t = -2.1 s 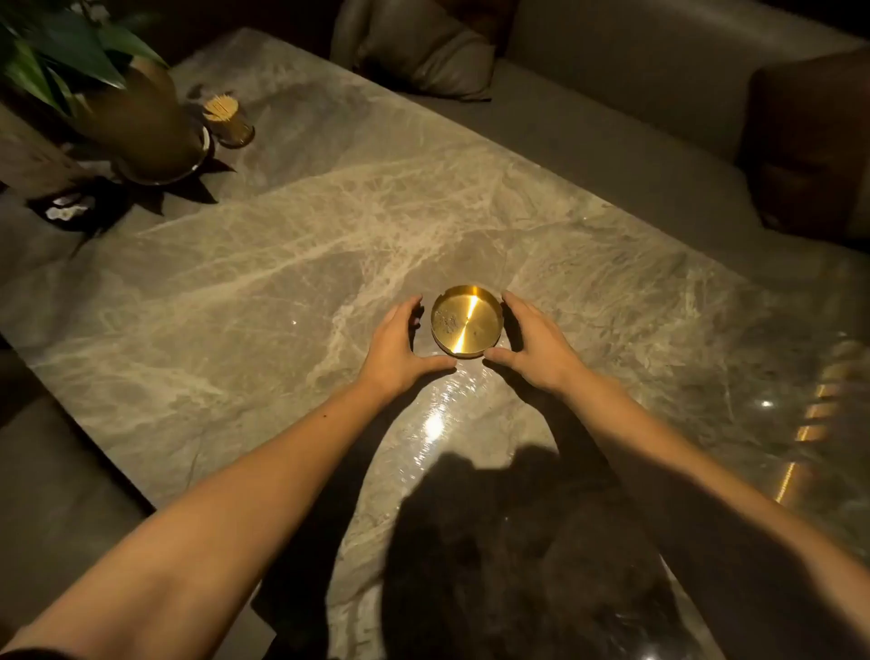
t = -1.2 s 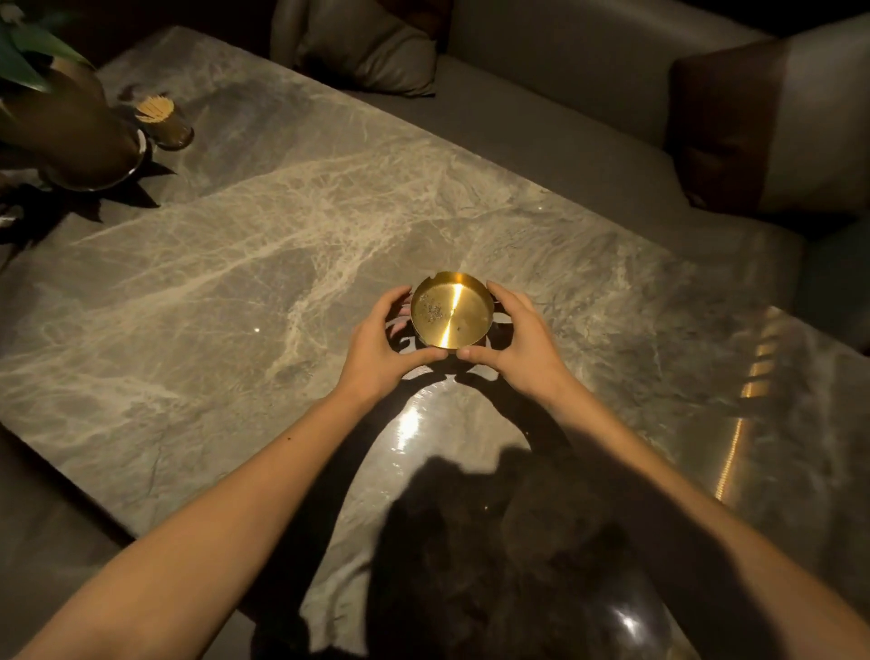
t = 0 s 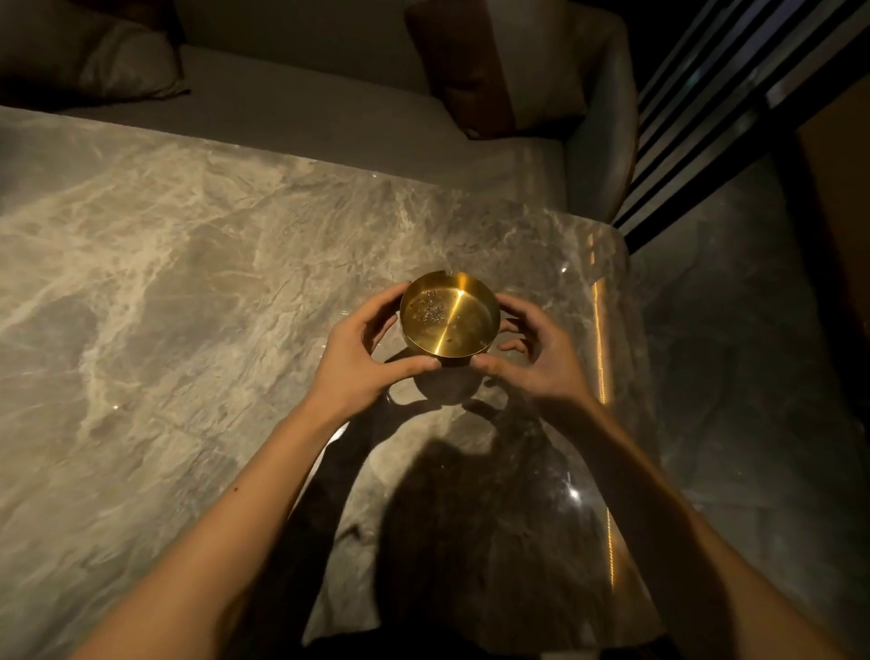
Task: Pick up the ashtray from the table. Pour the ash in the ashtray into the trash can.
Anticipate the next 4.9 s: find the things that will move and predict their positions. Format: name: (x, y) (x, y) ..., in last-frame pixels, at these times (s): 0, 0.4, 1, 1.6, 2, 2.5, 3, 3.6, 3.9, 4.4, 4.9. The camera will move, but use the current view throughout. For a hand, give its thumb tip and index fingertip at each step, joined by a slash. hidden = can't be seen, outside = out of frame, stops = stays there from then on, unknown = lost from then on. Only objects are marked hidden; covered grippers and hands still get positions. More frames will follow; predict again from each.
round gold metal ashtray: (450, 316) (578, 340) (746, 397) (710, 431) (664, 448) (605, 453) (585, 444) (574, 438) (571, 436) (572, 437) (580, 435)
left hand: (440, 367)/(418, 287) (578, 387)/(542, 312) (740, 435)/(713, 372) (713, 454)/(676, 418) (664, 464)/(656, 445) (608, 456)/(596, 449) (583, 443)/(570, 443) (565, 429)/(560, 440) (561, 428)/(548, 430) (578, 457)/(554, 422) (587, 456)/(567, 416)
right hand: (476, 363)/(493, 299) (604, 384)/(619, 326) (763, 431)/(761, 387) (731, 453)/(722, 428) (675, 460)/(665, 443) (616, 457)/(607, 451) (596, 444)/(589, 445) (586, 446)/(583, 436) (585, 447)/(581, 432) (582, 441)/(577, 431) (589, 441)/(582, 432)

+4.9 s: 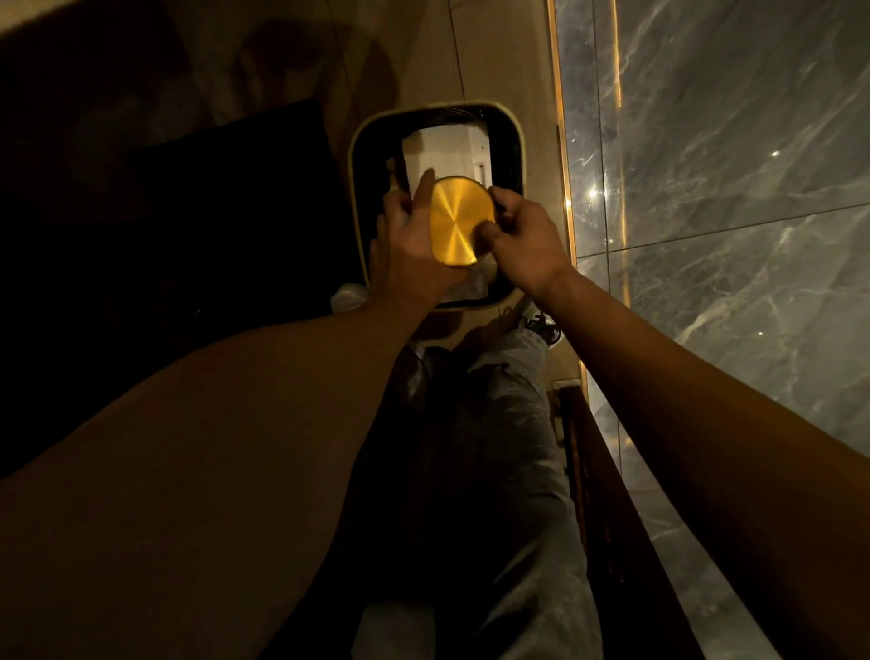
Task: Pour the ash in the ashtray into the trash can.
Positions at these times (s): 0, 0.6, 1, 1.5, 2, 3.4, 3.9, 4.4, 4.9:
round gold metal ashtray: (457, 220) (447, 224) (437, 218) (437, 230) (431, 227) (437, 223) (437, 228) (462, 212) (483, 213)
left hand: (481, 265)/(426, 177) (472, 271)/(424, 186) (471, 255)/(435, 185) (471, 270)/(438, 200) (473, 269)/(439, 203) (471, 257)/(440, 189) (470, 262)/(437, 199) (475, 268)/(438, 178) (502, 224)/(478, 225)
right hand: (483, 227)/(479, 202) (467, 218)/(477, 164) (449, 215)/(443, 157) (453, 207)/(443, 146) (441, 238)/(431, 186) (438, 206)/(436, 140) (441, 209)/(441, 151) (482, 210)/(489, 167) (513, 170)/(495, 184)

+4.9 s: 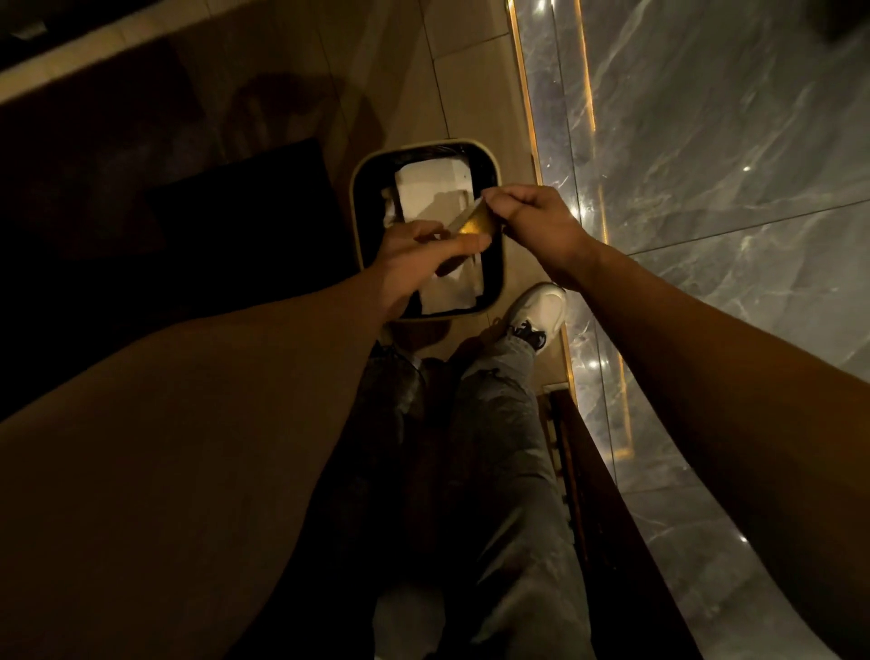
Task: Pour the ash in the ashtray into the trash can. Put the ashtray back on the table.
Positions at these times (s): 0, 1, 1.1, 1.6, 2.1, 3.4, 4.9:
round gold metal ashtray: (466, 231) (491, 137) hidden hidden hidden hidden outside
left hand: (482, 240)/(462, 242) (501, 403)/(337, 39) (411, 590)/outside unknown
right hand: (489, 196)/(475, 208) (783, 58)/outside unknown

